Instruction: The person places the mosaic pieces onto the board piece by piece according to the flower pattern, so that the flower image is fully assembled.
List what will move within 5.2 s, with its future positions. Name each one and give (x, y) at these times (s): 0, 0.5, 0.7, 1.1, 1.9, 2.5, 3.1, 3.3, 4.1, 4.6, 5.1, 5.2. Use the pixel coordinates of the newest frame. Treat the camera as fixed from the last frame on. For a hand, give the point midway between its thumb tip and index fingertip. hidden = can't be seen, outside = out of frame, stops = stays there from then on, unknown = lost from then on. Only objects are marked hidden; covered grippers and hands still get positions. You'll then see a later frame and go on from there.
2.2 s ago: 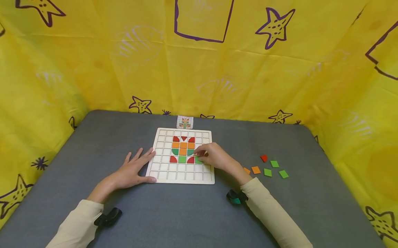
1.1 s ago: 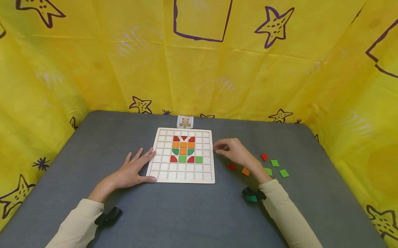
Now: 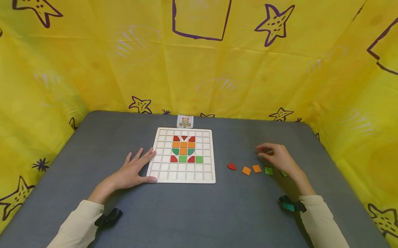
green square tile: (275, 162) (275, 162) (275, 162) (276, 162) (260, 155) (241, 153) (225, 152) (219, 153) (205, 151) (190, 152) (175, 152) (171, 153)
right hand: (257, 153) (273, 160) (273, 162) (274, 161) (259, 153) (239, 151) (222, 151) (215, 151) (200, 149) (186, 152) (169, 152) (165, 152)

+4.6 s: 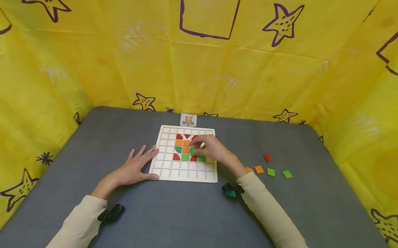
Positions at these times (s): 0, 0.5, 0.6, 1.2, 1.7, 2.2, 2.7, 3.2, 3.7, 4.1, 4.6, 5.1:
green square tile: (193, 151) (178, 151) (175, 151) (167, 155) stops
right hand: (189, 151) (173, 151) (169, 150) (162, 153) (161, 155) (161, 154) (166, 152) (183, 146) (202, 144) (221, 144) (244, 143) (263, 152)

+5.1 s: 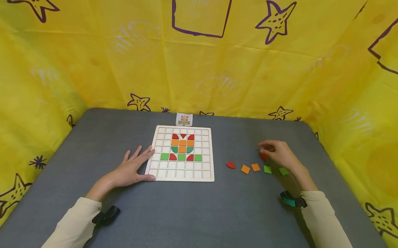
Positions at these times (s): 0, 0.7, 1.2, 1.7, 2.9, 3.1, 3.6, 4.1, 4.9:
green square tile: (267, 169) (267, 169) (268, 168) (254, 158) (220, 154) (214, 153) (195, 157) (186, 159) (180, 165)
right hand: (259, 150) (266, 168) (266, 166) (253, 156) (218, 152) (211, 151) (191, 155) (183, 157) (176, 164)

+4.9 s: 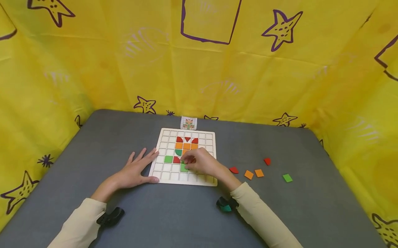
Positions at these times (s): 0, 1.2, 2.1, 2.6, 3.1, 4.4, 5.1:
orange square tile: (259, 173) (259, 173) (259, 173) (259, 173) (261, 173) (235, 163) (212, 165)
right hand: (180, 167) (189, 165) (236, 162) (254, 169) (258, 171) (232, 162) (208, 163)

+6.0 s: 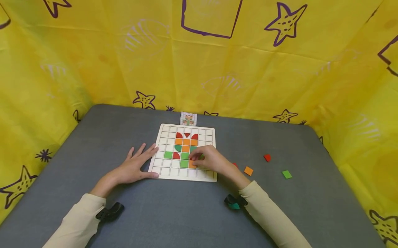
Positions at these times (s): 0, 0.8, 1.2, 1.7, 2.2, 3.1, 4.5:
orange square tile: (249, 171) (249, 171) (249, 171) (249, 171) (249, 171) (249, 170) (224, 158)
right hand: (188, 163) (189, 163) (198, 162) (222, 157) (240, 164) (245, 168) (219, 157)

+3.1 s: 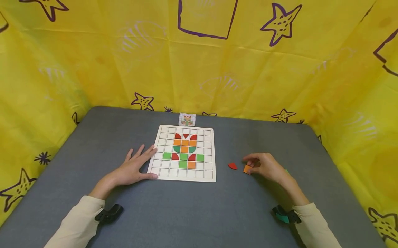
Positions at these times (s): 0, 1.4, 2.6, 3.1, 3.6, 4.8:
orange square tile: (248, 169) (222, 158) (186, 157) (175, 161) stops
right hand: (244, 168) (218, 157) (180, 157) (168, 161) (168, 163) (195, 157)

